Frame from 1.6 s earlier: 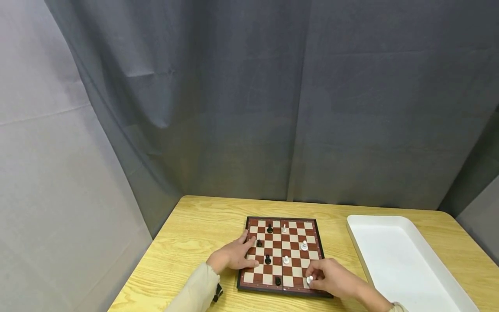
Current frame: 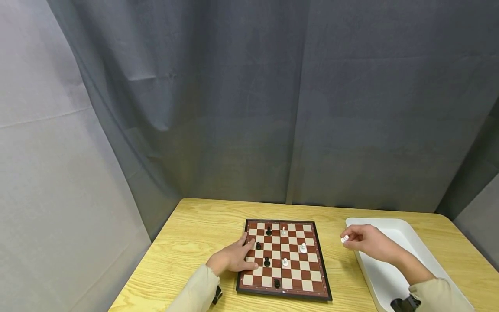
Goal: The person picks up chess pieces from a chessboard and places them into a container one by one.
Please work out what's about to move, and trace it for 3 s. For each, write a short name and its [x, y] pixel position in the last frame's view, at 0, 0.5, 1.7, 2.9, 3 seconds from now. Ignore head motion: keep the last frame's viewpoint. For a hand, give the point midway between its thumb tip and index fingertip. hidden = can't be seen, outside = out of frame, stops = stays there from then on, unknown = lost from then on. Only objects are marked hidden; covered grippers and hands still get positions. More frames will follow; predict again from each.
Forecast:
white chess piece: [345, 238] [358, 235] [366, 249] hidden hidden
right hand: [345, 239] [358, 236] [374, 236] [333, 237] [329, 237]

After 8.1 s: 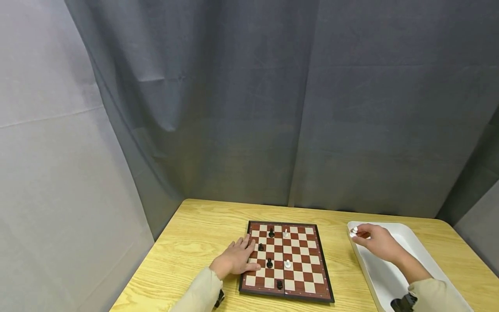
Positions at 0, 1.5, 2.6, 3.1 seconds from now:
white chess piece: [354, 231] [371, 250] stops
right hand: [355, 236] [380, 237] [341, 241] unknown

